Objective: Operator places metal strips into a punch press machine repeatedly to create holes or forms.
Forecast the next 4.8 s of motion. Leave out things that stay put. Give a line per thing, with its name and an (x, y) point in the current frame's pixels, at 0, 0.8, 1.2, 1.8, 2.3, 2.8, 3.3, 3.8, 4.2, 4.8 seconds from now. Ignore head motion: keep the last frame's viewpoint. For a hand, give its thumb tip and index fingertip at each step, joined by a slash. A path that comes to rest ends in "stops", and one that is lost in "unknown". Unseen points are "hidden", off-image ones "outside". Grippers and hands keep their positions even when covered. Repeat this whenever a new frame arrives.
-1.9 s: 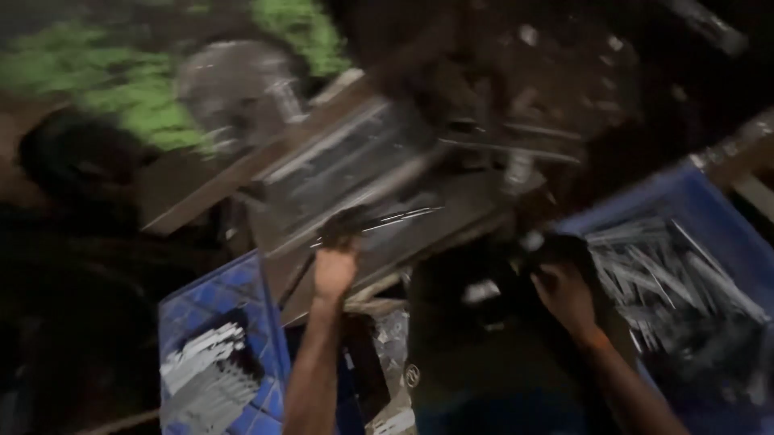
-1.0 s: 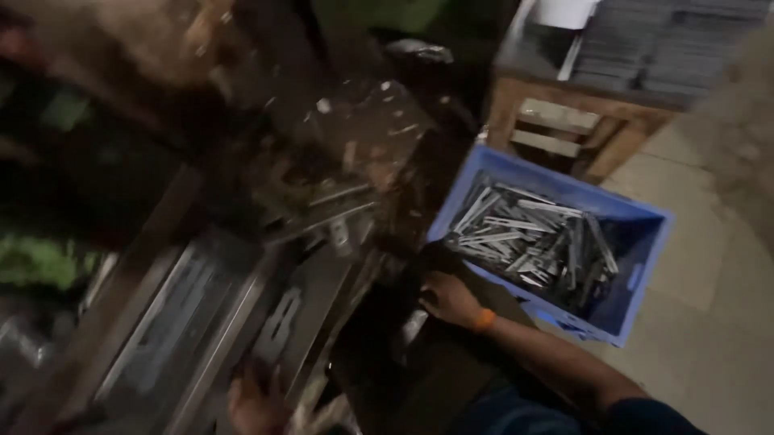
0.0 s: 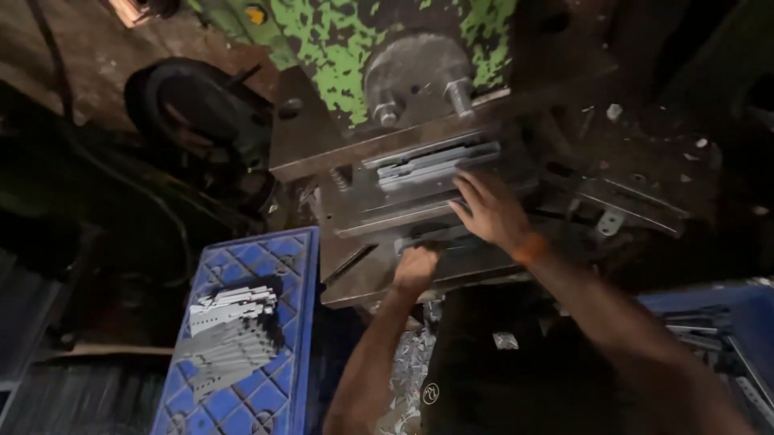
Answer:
perforated metal strip: (435, 166) (655, 348) (637, 342) (460, 234) (426, 225) (597, 341) (593, 323) (534, 253) (435, 191) (604, 292)
perforated metal strip: (445, 239) (441, 161) (424, 169) (424, 169) (433, 209) (614, 346) (609, 329) hidden hidden hidden
perforated metal strip: hidden (452, 238) (452, 238) (434, 238) (422, 238) (437, 154) (424, 151) (424, 151) (424, 151) (633, 300)
perforated metal strip: hidden hidden hidden hidden hidden (457, 226) (457, 226) (451, 230) (431, 225) (439, 151)
left hand: (434, 260)/(432, 265) (429, 190)/(435, 170) (441, 258)/(429, 233) (430, 253)/(427, 259) (419, 260)/(422, 253) (432, 176)/(437, 158) (440, 244)/(431, 217) (429, 246)/(434, 237) (432, 251)/(430, 254) (425, 176)/(431, 158)
right hand: (451, 205)/(457, 177) (629, 337)/(624, 341) (618, 322)/(616, 327) (495, 235)/(490, 214) (455, 220)/(451, 207) (609, 332)/(599, 324) (608, 320)/(594, 308) (546, 250)/(544, 228) (442, 187)/(438, 176) (611, 314)/(607, 292)

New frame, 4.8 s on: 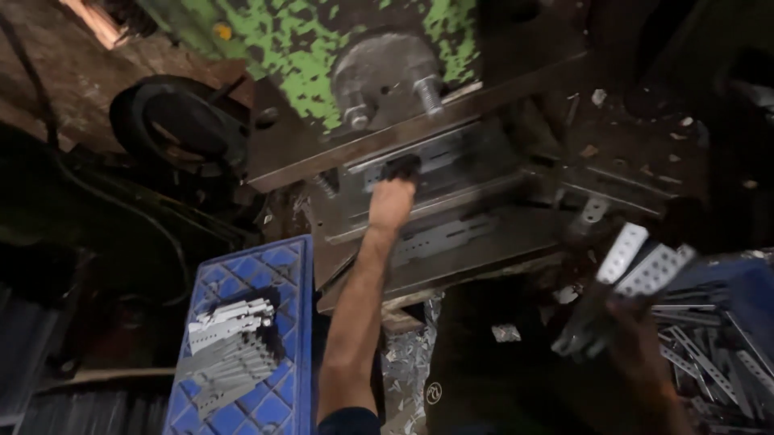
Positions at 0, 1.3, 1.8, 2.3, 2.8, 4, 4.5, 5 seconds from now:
perforated metal strip: (605, 284) (437, 224) (436, 265) hidden hidden hidden hidden hidden
perforated metal strip: (417, 163) (404, 178) hidden hidden hidden hidden hidden hidden
perforated metal strip: (443, 237) (443, 237) (443, 237) (443, 237) (431, 242) (414, 175) (414, 175) (412, 200)
perforated metal strip: hidden hidden hidden hidden hidden (444, 235) (442, 246) (429, 256)
left hand: (409, 188)/(412, 169) (419, 250)/(415, 246) (420, 261)/(417, 256) (437, 267)/(425, 255) (412, 265)/(412, 259) (433, 257)/(430, 237) (433, 262)/(436, 258) (431, 275)/(431, 271)
right hand: (611, 308)/(606, 286) (448, 226)/(452, 204) (459, 268)/(460, 247) outside (572, 344)/(581, 331) (560, 324)/(568, 314) (493, 237)/(498, 217) (436, 217)/(444, 197)

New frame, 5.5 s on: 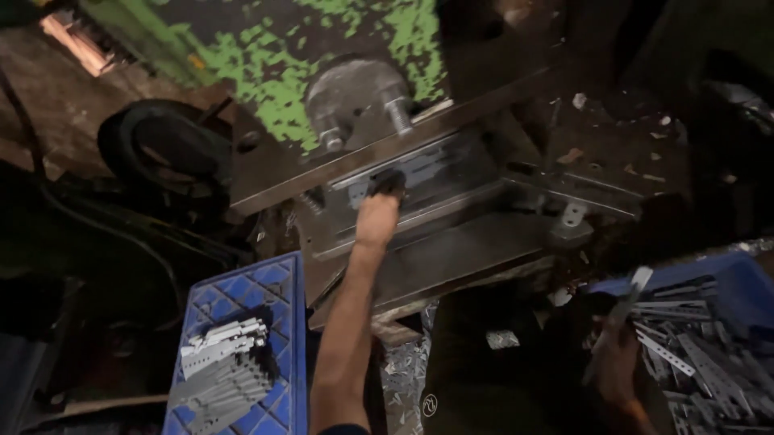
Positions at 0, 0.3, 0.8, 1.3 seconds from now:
perforated metal strip: (618, 320) (632, 320) (582, 283) (422, 254)
left hand: (397, 198)/(400, 183) (440, 214)/(433, 193) (473, 177)/(461, 161) (468, 144)/(454, 129)
right hand: (611, 321)/(599, 323) (605, 321)/(596, 320) (563, 292)/(576, 285) (444, 233)/(425, 216)

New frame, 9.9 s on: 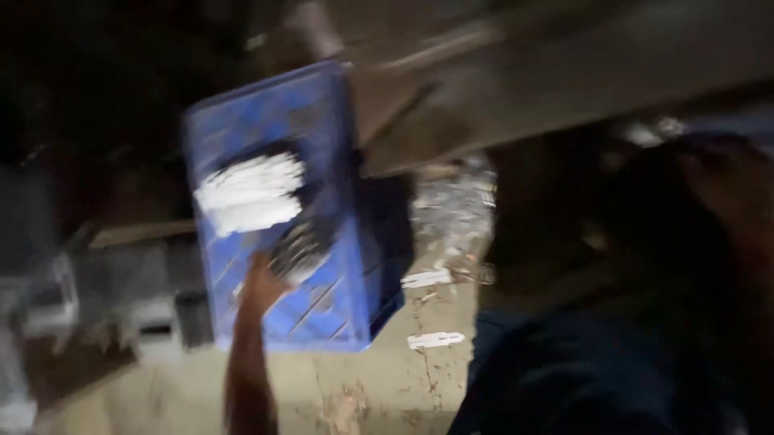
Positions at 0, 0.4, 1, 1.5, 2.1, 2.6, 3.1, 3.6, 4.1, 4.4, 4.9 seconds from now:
stack of flat metal strips: (296, 251) (294, 268) (274, 264) (513, 132) (530, 109) (536, 88) (526, 83) (537, 91) (533, 89) (537, 89) (521, 111)
left hand: (298, 287)/(276, 250) (293, 286)/(283, 271) (289, 282)/(276, 272) (463, 172)/(455, 145) (497, 97)/(487, 111) (470, 121)/(471, 74) (472, 67)/(455, 65) (465, 69)/(457, 71) (465, 70)/(455, 75) (468, 72)/(459, 74) (467, 99)/(461, 98)
right hand: (650, 153)/(664, 143) (693, 180)/(713, 171) unknown

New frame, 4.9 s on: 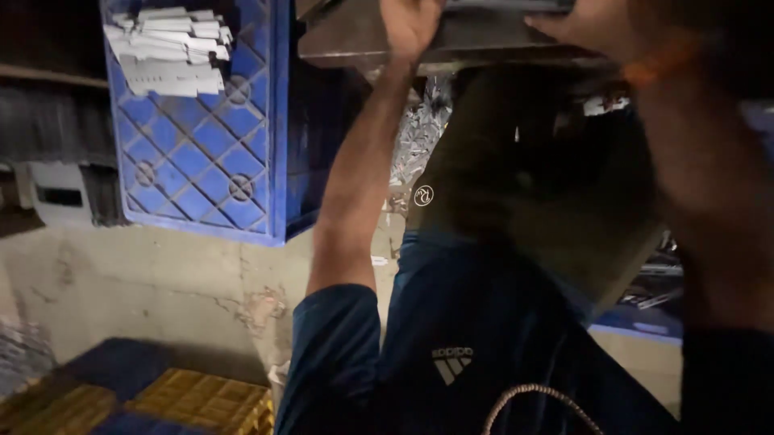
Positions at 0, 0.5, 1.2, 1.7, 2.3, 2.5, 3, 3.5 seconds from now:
stack of flat metal strips: (496, 6) (514, 4) outside outside outside stops
left hand: outside (489, 32)/outside (484, 13)/outside outside outside outside (504, 3)/outside outside

